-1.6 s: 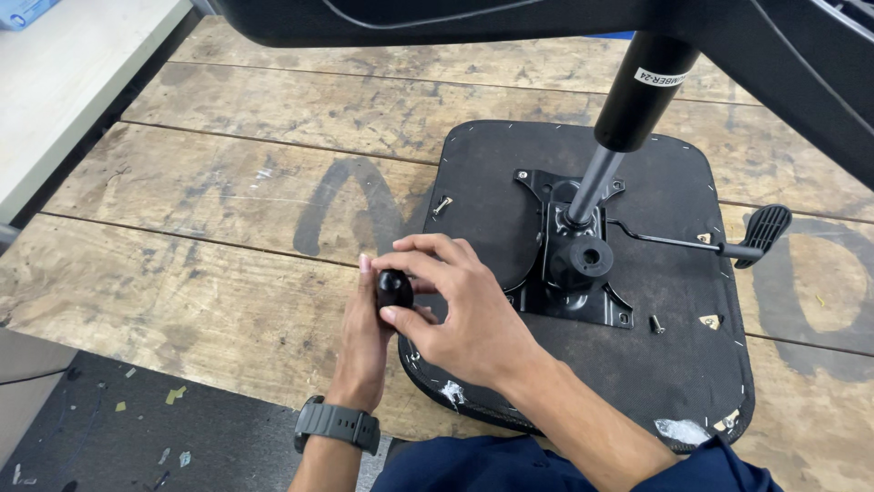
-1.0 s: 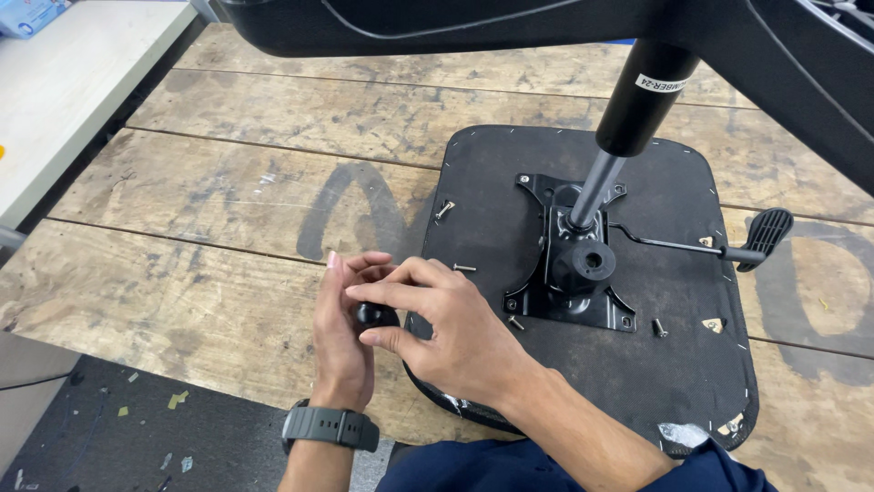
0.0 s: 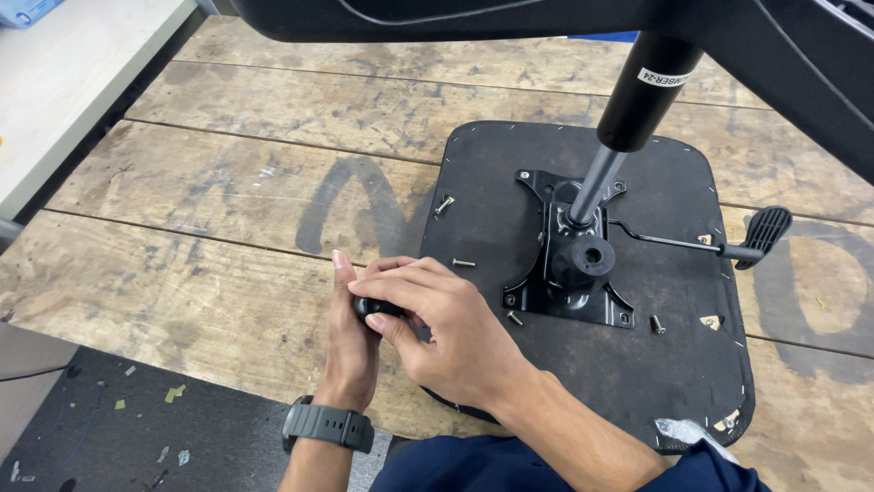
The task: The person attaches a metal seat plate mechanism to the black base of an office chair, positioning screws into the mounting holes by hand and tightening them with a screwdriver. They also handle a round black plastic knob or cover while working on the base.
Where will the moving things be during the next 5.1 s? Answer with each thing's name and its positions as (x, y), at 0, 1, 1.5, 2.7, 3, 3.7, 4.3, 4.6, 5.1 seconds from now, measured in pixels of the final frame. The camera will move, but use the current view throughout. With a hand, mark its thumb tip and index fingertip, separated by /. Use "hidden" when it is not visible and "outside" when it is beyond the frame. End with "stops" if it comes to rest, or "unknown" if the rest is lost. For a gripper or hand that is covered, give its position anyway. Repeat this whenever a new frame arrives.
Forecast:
black-handled screwdriver: (377, 309) (386, 304) (399, 304) (388, 313) (392, 309) stops
left hand: (331, 258)/(412, 270) (357, 265)/(409, 283) (373, 279)/(398, 271) (393, 331)/(403, 296) (398, 328)/(405, 297) (402, 339)/(413, 299) (419, 344)/(412, 301) stops
right hand: (372, 321)/(350, 287) (382, 318)/(373, 287) (379, 317)/(378, 287) (372, 335)/(375, 293) (376, 331)/(377, 293) (378, 337)/(402, 303) (384, 321)/(404, 304) (405, 293)/(411, 286) (432, 253)/(434, 280)

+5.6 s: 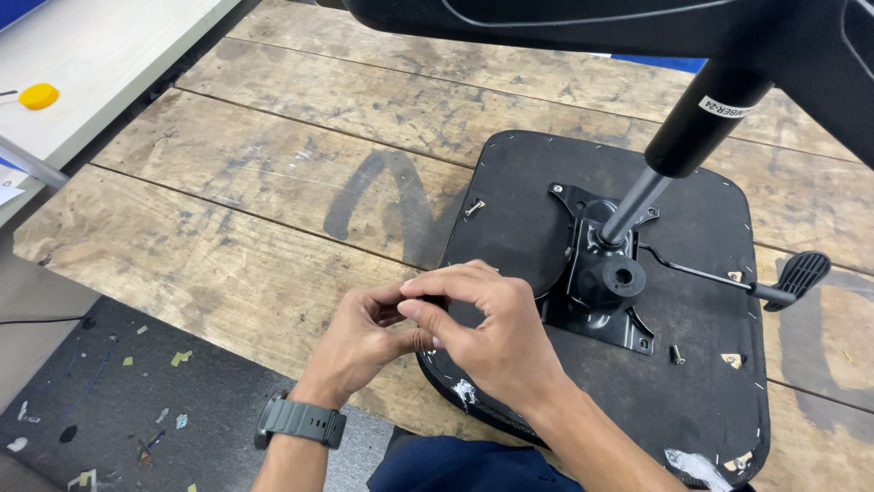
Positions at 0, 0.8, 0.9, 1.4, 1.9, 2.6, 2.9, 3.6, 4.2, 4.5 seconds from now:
black-handled screwdriver: (429, 305) (428, 301) (427, 304) (426, 308) (427, 320) (411, 303) (414, 298) (417, 310) (420, 308) (419, 303)
left hand: (442, 342)/(442, 297) (441, 340)/(438, 292) (440, 338)/(439, 293) (439, 339)/(439, 304) (448, 347)/(443, 303) (429, 325)/(420, 294) (418, 328)/(420, 293) (421, 331)/(422, 296) (435, 335)/(431, 303) (430, 338)/(422, 285)
right hand: (407, 312)/(406, 290) (413, 313)/(430, 289) (410, 314)/(415, 290) (409, 320)/(405, 303) (421, 302)/(420, 292) (410, 325)/(403, 278) (412, 318)/(410, 274) (407, 335)/(402, 283) (402, 333)/(405, 281) (414, 319)/(403, 278)

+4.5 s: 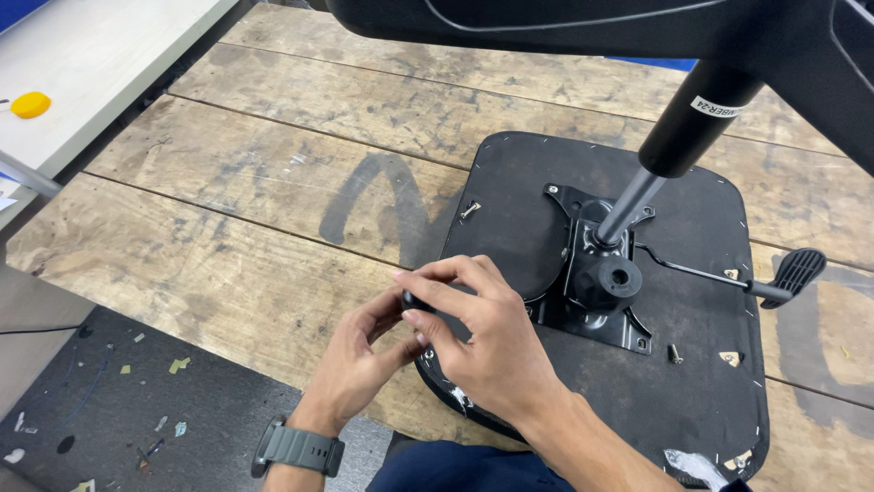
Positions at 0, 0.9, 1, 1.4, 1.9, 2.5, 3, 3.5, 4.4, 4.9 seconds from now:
left hand: (427, 339)/(419, 286) (439, 337)/(424, 300) (429, 335)/(422, 290) (435, 337)/(414, 300) (426, 331)/(418, 297) (431, 336)/(424, 303) (435, 339)/(432, 304) (431, 339)/(417, 308) (423, 334)/(418, 307) (421, 337)/(418, 316)
right hand: (410, 320)/(398, 279) (398, 335)/(397, 294) (409, 329)/(402, 291) (395, 339)/(399, 291) (407, 327)/(398, 296) (412, 319)/(397, 286) (403, 324)/(406, 290) (384, 338)/(394, 307) (401, 329)/(398, 301) (403, 328)/(402, 302)

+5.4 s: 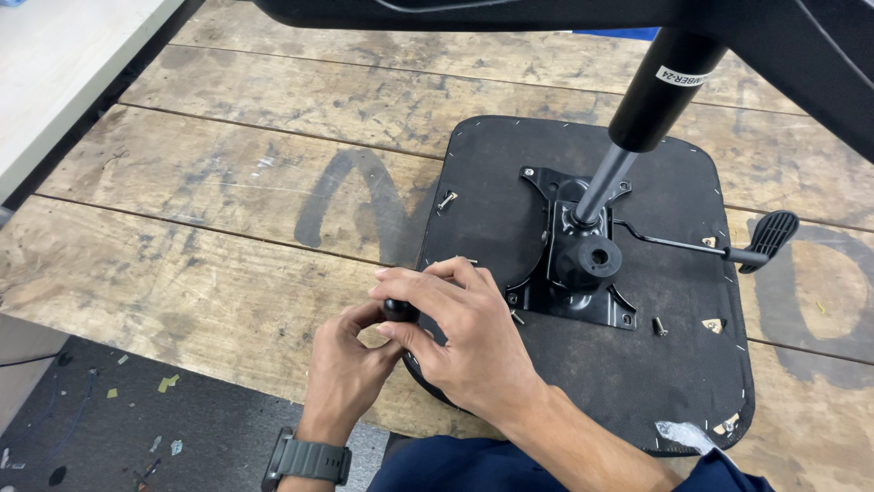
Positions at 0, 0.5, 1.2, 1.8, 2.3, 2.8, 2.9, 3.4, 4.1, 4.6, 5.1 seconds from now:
right hand: (387, 334)/(380, 294) (387, 326)/(382, 290) (386, 327)/(386, 275) (384, 327)/(383, 283) (389, 325)/(388, 276) (391, 326)/(388, 282) (392, 324)/(388, 282) (390, 327)/(382, 288) stops

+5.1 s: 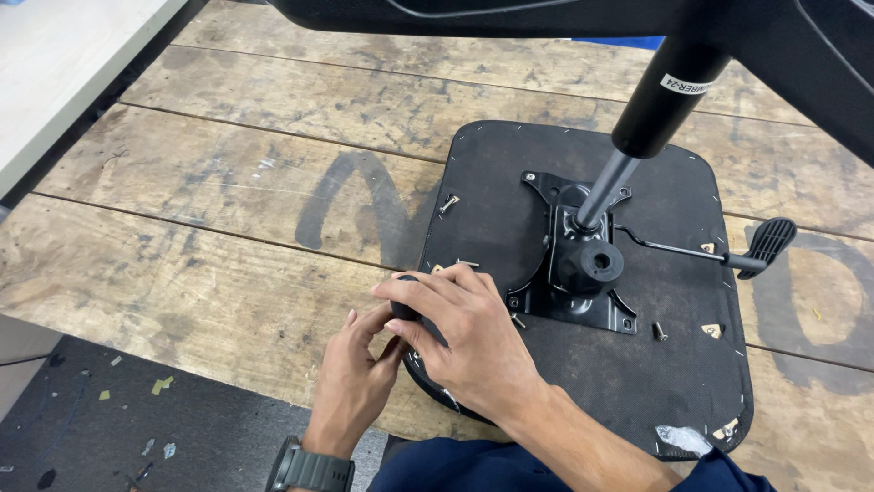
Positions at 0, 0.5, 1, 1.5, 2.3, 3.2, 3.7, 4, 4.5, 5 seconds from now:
black-handled screwdriver: (404, 306) (404, 307) (409, 301) (406, 303) (406, 305) (408, 305) (409, 309) (414, 313) (441, 294) (504, 343)
left hand: (411, 333)/(410, 304) (415, 327)/(397, 301) (407, 329)/(399, 307) (413, 331)/(401, 300) (413, 330)/(412, 301) (403, 335)/(395, 302) (412, 337)/(400, 301) (425, 339)/(410, 297) (424, 361)/(415, 324) (417, 366)/(423, 359)
right hand: (392, 329)/(381, 291) (393, 327)/(381, 292) (398, 324)/(385, 286) (395, 327)/(382, 285) (395, 330)/(379, 290) (398, 327)/(383, 289) (396, 330)/(379, 291) (403, 336)/(387, 295) (422, 307)/(425, 256) (487, 350)/(511, 299)

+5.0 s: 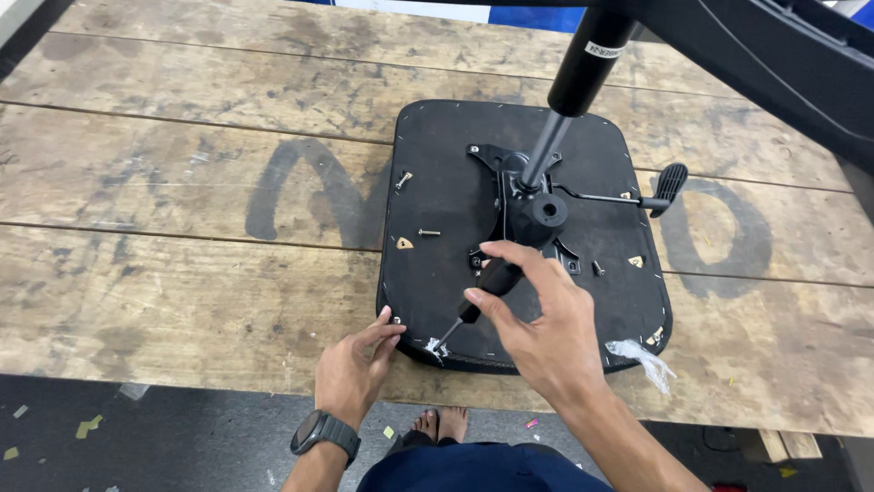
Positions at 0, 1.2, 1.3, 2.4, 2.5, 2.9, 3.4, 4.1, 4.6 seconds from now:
black-handled screwdriver: (488, 288) (808, 295) (808, 291) (737, 222) (735, 222) (728, 211) (726, 213) (743, 219) (729, 219)
left hand: (396, 338)/(400, 331) (565, 336)/(486, 274) (562, 328)/(485, 271) (541, 307)/(460, 264) (543, 309)/(461, 266) (516, 300)/(464, 267) (501, 303)/(468, 270) stops
right hand: (473, 297)/(489, 249) (798, 287)/(835, 278) (799, 282)/(835, 270) (728, 217)/(751, 192) (716, 210)/(744, 194) (726, 208)/(741, 175) (727, 202)/(743, 172) (761, 213)/(762, 182) (727, 199)/(750, 191)

